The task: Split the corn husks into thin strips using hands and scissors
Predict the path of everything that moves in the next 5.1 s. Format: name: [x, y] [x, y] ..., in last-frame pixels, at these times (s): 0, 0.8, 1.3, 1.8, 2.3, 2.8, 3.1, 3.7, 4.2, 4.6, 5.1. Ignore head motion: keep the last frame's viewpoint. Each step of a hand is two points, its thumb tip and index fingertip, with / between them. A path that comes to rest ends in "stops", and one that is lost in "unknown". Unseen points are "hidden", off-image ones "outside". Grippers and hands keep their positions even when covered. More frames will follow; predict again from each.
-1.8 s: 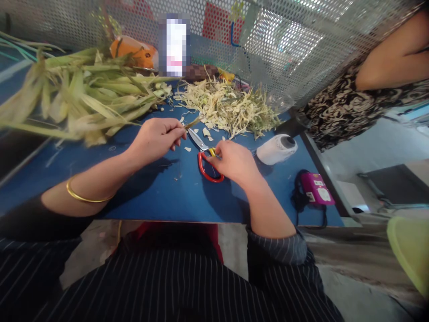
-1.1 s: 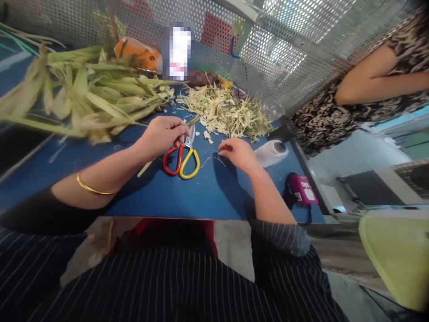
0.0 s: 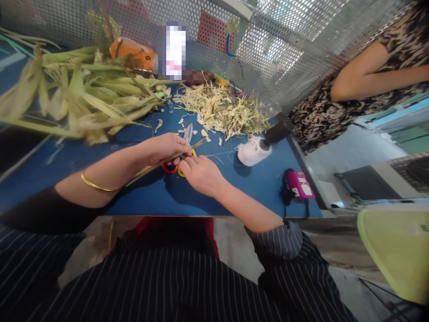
red and yellow handled scissors: [182, 155] [182, 155] [182, 155] [182, 155] [191, 160] [232, 183] [240, 182] [238, 167] [221, 160] [220, 170] [220, 170]
bunch of thin corn husk strips: [164, 163] [166, 161] [160, 152] [158, 147] [155, 146] [159, 143] [160, 142] [159, 142] [159, 146] [162, 149] [167, 153]
spool of white thread: [254, 151] [255, 154] [256, 152] [265, 153] stops
length of white thread: [211, 155] [209, 151] [210, 148] [205, 142] [204, 144] [204, 139] [205, 139] [190, 147] [191, 149] [187, 145] [197, 139]
left hand: [192, 154]/[191, 157] [193, 149]/[190, 151] [185, 141]/[184, 143] [179, 131]/[181, 134] [181, 130]/[182, 135] [180, 129]/[182, 134] [181, 129]/[181, 133] [180, 129]/[182, 134] [185, 135]/[185, 139] [189, 137]/[188, 142] [190, 137]/[193, 140]
right hand: [183, 167]/[181, 166] [205, 164]/[206, 158] [258, 159]/[259, 140] [223, 156]/[224, 146] [202, 174]/[201, 159] [228, 193]/[226, 181] [253, 179]/[233, 180] [233, 162]/[233, 165] [219, 163]/[225, 160] [182, 146]/[183, 145] [200, 137]/[203, 141]

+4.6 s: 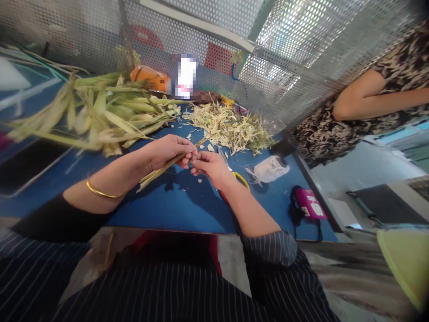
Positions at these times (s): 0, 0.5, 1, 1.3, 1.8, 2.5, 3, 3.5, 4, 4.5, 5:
bunch of thin corn husk strips: [172, 163] [176, 166] [176, 161] [168, 161] [168, 152] [168, 151] [183, 164] [176, 151] [174, 164] [167, 157] [174, 159]
length of white thread: [194, 159] [205, 154] [204, 154] [204, 159] [197, 153] [194, 152] [206, 161] [194, 157] [205, 169] [191, 162] [195, 156]
left hand: [197, 152]/[196, 157] [198, 152]/[201, 155] [196, 151]/[195, 158] [191, 162]/[191, 168] [192, 147]/[191, 152] [191, 144]/[192, 149] [197, 165]/[199, 172] [189, 147]/[192, 153] [192, 169]/[194, 176] [190, 153]/[190, 158] [192, 148]/[193, 154]
right hand: [190, 160]/[191, 159] [207, 152]/[209, 156] [211, 151]/[212, 155] [208, 155]/[210, 159] [201, 161]/[200, 167] [195, 165]/[195, 171] [209, 152]/[209, 160] [198, 165]/[195, 171] [209, 154]/[212, 166] [197, 161]/[197, 170] [204, 154]/[203, 163]

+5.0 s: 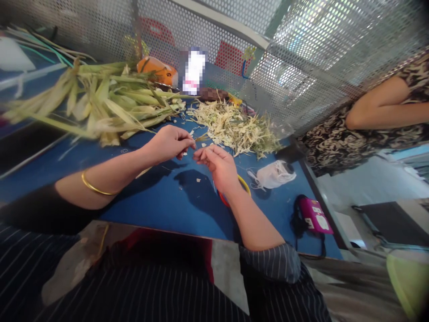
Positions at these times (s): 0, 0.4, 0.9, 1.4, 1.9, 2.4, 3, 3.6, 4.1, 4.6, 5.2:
bunch of thin corn husk strips: [173, 155] [189, 162] [169, 154] [173, 159] [173, 166] [174, 165] [176, 166] [180, 168] [178, 169] [178, 168] [175, 176]
length of white thread: [195, 153] [203, 163] [196, 159] [196, 151] [197, 156] [198, 155] [197, 153] [198, 155] [196, 156] [203, 160] [203, 159]
left hand: [193, 144]/[194, 151] [198, 163]/[198, 169] [191, 158]/[193, 164] [197, 146]/[197, 152] [196, 154]/[197, 158] [199, 151]/[197, 155] [199, 149]/[199, 150] [201, 149]/[203, 151] [201, 149]/[206, 150] [198, 148]/[198, 146] [200, 159]/[200, 150]
right hand: [204, 152]/[203, 161] [210, 150]/[213, 158] [199, 159]/[197, 168] [206, 151]/[203, 159] [203, 153]/[200, 164] [205, 152]/[202, 163] [197, 156]/[195, 156] [197, 156]/[196, 159] [195, 157]/[191, 156] [203, 154]/[202, 159] [207, 154]/[206, 158]

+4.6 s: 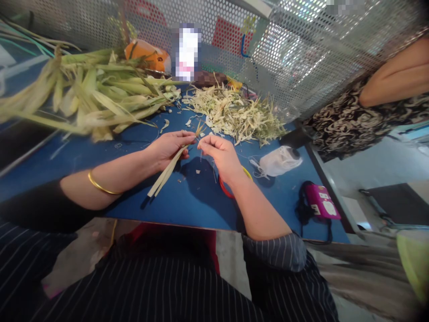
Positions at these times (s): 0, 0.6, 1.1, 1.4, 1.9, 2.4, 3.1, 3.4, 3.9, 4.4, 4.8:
bunch of thin corn husk strips: [175, 160] [173, 169] [176, 172] [176, 175] [175, 176] [175, 180] [175, 180] [174, 180] [175, 180] [173, 180] [174, 176]
left hand: [195, 139]/[196, 136] [198, 150]/[197, 140] [200, 155]/[199, 155] [196, 154]/[196, 156] [198, 151]/[197, 154] [198, 153]/[197, 155] [197, 158]/[200, 160] [196, 160]/[199, 162] [202, 155]/[199, 159] [201, 152]/[198, 156] [199, 152]/[197, 150]
right hand: [200, 144]/[200, 149] [204, 143]/[204, 148] [208, 138]/[204, 135] [202, 150]/[198, 150] [198, 155]/[196, 152] [199, 160]/[194, 147] [201, 143]/[194, 142] [202, 142]/[194, 141] [208, 148]/[205, 145] [204, 150]/[202, 151] [201, 157]/[205, 160]

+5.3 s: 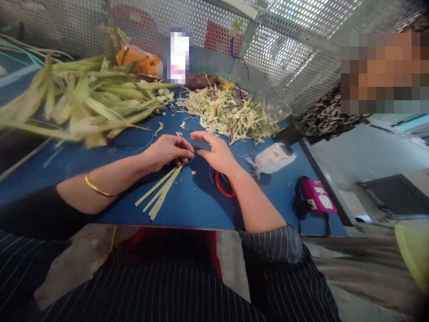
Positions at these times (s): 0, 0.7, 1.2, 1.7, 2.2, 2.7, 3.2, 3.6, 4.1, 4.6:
bunch of thin corn husk strips: [170, 179] [167, 173] [166, 173] [166, 172] [165, 173] [165, 174] [165, 173] [164, 174] [164, 172] [169, 166]
left hand: [195, 156]/[192, 153] [192, 156]/[193, 154] [190, 153]/[193, 151] [189, 148]/[189, 149] [190, 147]/[188, 149] [191, 147]/[189, 150] [190, 146]/[187, 149] [191, 146]/[189, 149] [189, 145]/[188, 149] [183, 142]/[182, 144]
right hand: [200, 151]/[191, 136] [194, 158]/[189, 146] [194, 155]/[192, 144] [195, 148]/[192, 143] [196, 147]/[194, 149] [192, 150]/[191, 150] [199, 145]/[196, 147] [194, 148]/[192, 149] [199, 141]/[200, 147] [197, 143]/[202, 149]

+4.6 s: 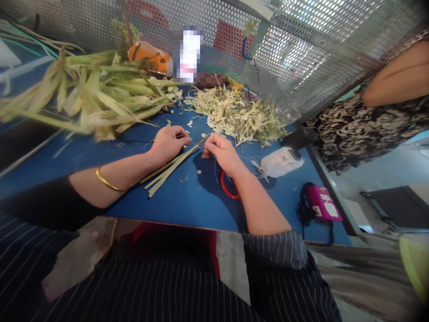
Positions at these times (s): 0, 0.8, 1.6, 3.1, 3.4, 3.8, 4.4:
bunch of thin corn husk strips: [175, 164] [173, 170] [173, 177] [174, 178] [173, 176] [173, 175] [170, 169]
length of white thread: [197, 145] [199, 148] [200, 149] [201, 150] [199, 152] [203, 155] [198, 156]
left hand: [190, 141]/[188, 143] [194, 143]/[193, 145] [200, 153]/[197, 155] [201, 153]/[198, 152] [201, 151]/[197, 149] [200, 152]/[198, 149] [197, 152]/[198, 150]
right hand: [205, 143]/[209, 148] [204, 150]/[206, 153] [203, 141]/[205, 147] [200, 151]/[201, 153] [201, 154]/[203, 157] [206, 149]/[201, 135] [201, 155]/[197, 147]

